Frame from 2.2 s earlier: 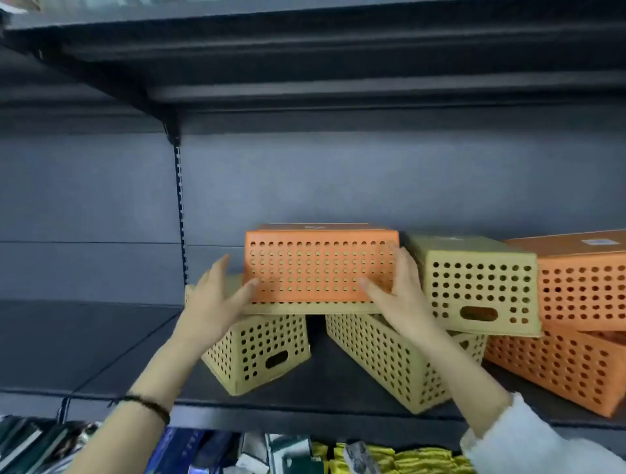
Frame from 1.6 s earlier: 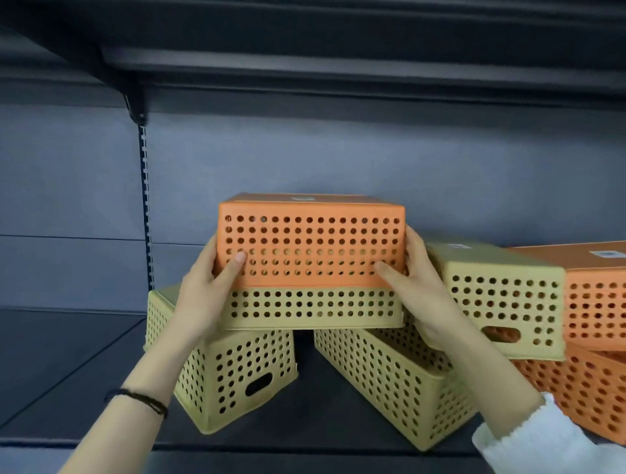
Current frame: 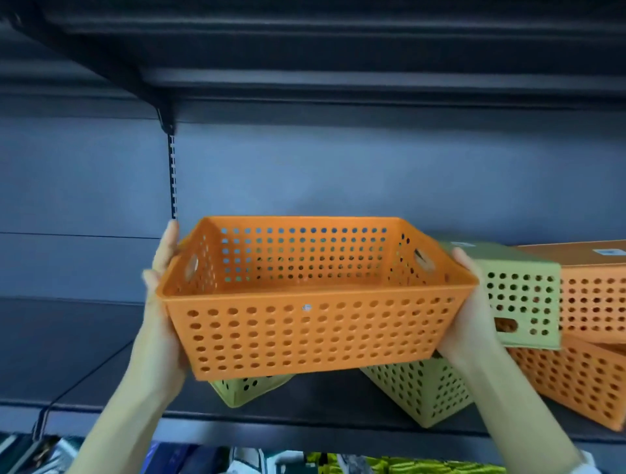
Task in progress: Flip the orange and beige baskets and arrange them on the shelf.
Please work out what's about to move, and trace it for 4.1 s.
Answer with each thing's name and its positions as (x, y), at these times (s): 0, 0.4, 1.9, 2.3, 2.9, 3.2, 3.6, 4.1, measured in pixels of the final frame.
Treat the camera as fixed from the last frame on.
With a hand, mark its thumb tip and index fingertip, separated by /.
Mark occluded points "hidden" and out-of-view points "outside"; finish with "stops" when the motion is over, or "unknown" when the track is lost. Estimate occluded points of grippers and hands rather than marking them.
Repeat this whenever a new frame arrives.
beige perforated basket: (323, 306) (323, 306) (323, 306) (323, 306) (323, 306) (275, 298) (275, 263) (269, 271)

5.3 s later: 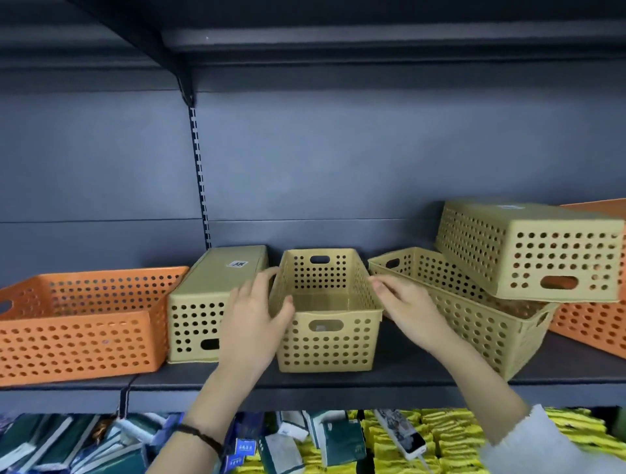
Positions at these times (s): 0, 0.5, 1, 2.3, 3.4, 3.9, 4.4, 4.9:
beige perforated basket: (326, 311) (340, 330) stops
beige perforated basket: (528, 251) (528, 251) (501, 249) (430, 214) (304, 266) (326, 268) (332, 278) (367, 292)
left hand: (290, 295)/(279, 273) (484, 311)/(462, 266) (573, 305)/(539, 210) (395, 200)/(373, 222) (297, 262)/(249, 250) (314, 280)/(276, 263) (290, 296)/(271, 277) (332, 291)/(303, 279)
right hand: (374, 281)/(365, 274) (542, 318)/(532, 280) (593, 302)/(605, 249) (559, 236)/(548, 206) (369, 247)/(351, 241) (379, 243)/(377, 220) (392, 293)/(378, 273) (494, 312)/(500, 322)

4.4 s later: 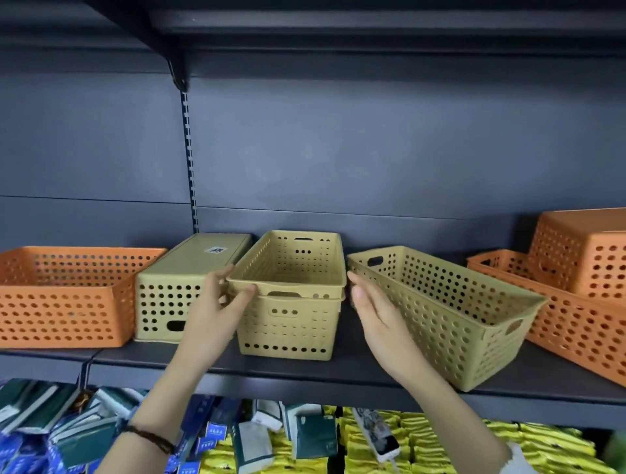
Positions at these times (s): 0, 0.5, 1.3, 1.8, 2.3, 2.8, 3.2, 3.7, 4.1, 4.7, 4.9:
beige perforated basket: (290, 268) (317, 282) stops
beige perforated basket: (445, 313) (450, 311) (464, 309) (429, 211) (330, 233) (311, 252) (308, 254) (325, 258) stops
beige perforated basket: (184, 285) (184, 285) (184, 285) (184, 285) (184, 285) (184, 285) (184, 285) (207, 286) (213, 295) (195, 192) (233, 181)
left hand: (252, 284)/(236, 264) (292, 282)/(266, 267) (452, 331)/(453, 304) (394, 223)/(379, 189) (265, 221)/(269, 192) (259, 258)/(257, 234) (263, 275)/(261, 264) (226, 326)/(201, 276) (210, 348)/(213, 278) (228, 219)/(155, 191) (268, 204)/(201, 200)
right hand: (352, 287)/(344, 267) (459, 315)/(467, 328) (504, 318)/(516, 294) (454, 234)/(478, 195) (353, 231)/(364, 193) (336, 273)/(341, 241) (326, 284)/(336, 258) (337, 286)/(345, 258) (348, 284)/(356, 258) (353, 275)/(357, 240) (304, 251)/(320, 203)

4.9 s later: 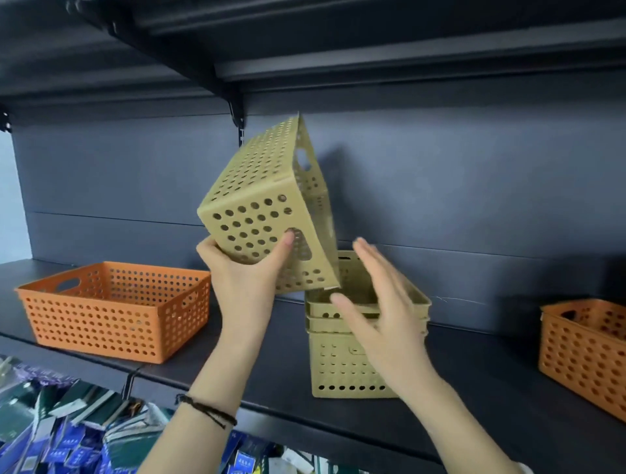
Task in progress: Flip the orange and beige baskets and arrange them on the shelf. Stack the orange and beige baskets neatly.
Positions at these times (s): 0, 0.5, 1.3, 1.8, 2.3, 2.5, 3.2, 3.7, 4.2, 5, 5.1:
beige perforated basket: (274, 210) (301, 209) (355, 252) (355, 276) (338, 271) (342, 273) (333, 267) stops
left hand: (297, 238)/(235, 232) (309, 243)/(227, 189) (365, 250)/(321, 209) (356, 293)/(320, 274) (316, 298)/(300, 275) (314, 294)/(305, 271) outside outside outside outside outside
right hand: (330, 291)/(350, 240) (361, 255)/(344, 231) (414, 235)/(395, 221) (409, 290)/(395, 277) (370, 301)/(366, 280) (375, 301)/(369, 272) outside outside outside outside outside

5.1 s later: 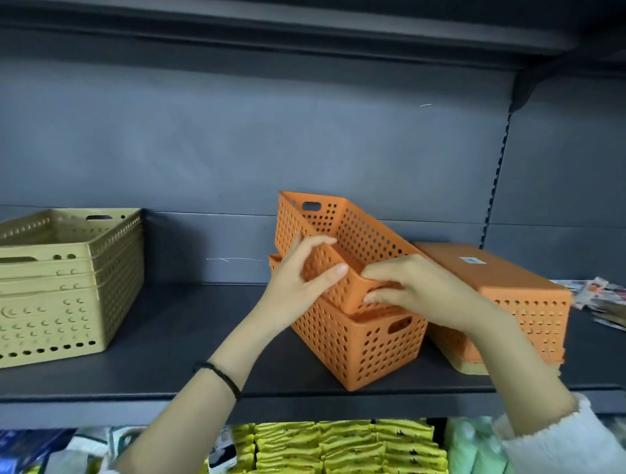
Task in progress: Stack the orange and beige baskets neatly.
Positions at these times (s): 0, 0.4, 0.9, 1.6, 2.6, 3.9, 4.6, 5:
orange perforated basket: (350, 249) (348, 261) (336, 287) (302, 282) stops
orange perforated basket: (357, 342) (357, 342) (338, 372) (290, 327) stops
orange perforated basket: (504, 298) (504, 298) (504, 298) (504, 298) (442, 308) (435, 197) (290, 220) (300, 255)
left hand: (348, 262)/(340, 237) (325, 284)/(313, 268) (278, 287)/(281, 275) (271, 271)/(277, 258) (398, 341)/(386, 300) (415, 225)/(365, 199) (275, 278)/(256, 217) (279, 283)/(263, 238)
right hand: (362, 297)/(376, 298) (394, 294)/(414, 236) (376, 292)/(393, 257) (426, 299)/(432, 282) (438, 340)/(503, 289) (469, 232)/(459, 219) (325, 231)/(309, 223) (299, 275)/(278, 265)

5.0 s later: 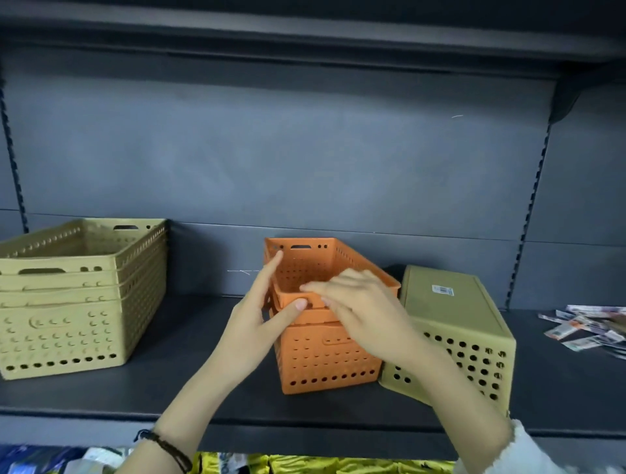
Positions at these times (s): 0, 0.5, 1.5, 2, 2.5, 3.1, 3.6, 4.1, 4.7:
orange perforated basket: (328, 274) (321, 272) (311, 275) stops
beige perforated basket: (452, 334) (452, 334) (483, 355) (493, 284) (471, 268) (240, 196) outside outside outside
left hand: (305, 303)/(289, 254) (281, 291)/(282, 273) (444, 395)/(413, 336) (468, 333)/(406, 235) (488, 330)/(410, 216) (261, 230)/(193, 134) outside outside outside
right hand: (326, 295)/(303, 283) (408, 310)/(404, 284) (491, 406)/(569, 353) (553, 287)/(545, 262) (519, 266)/(567, 222) (321, 214)/(289, 162) (42, 200)/(108, 148) (29, 215)/(77, 180) (53, 259)/(119, 223)

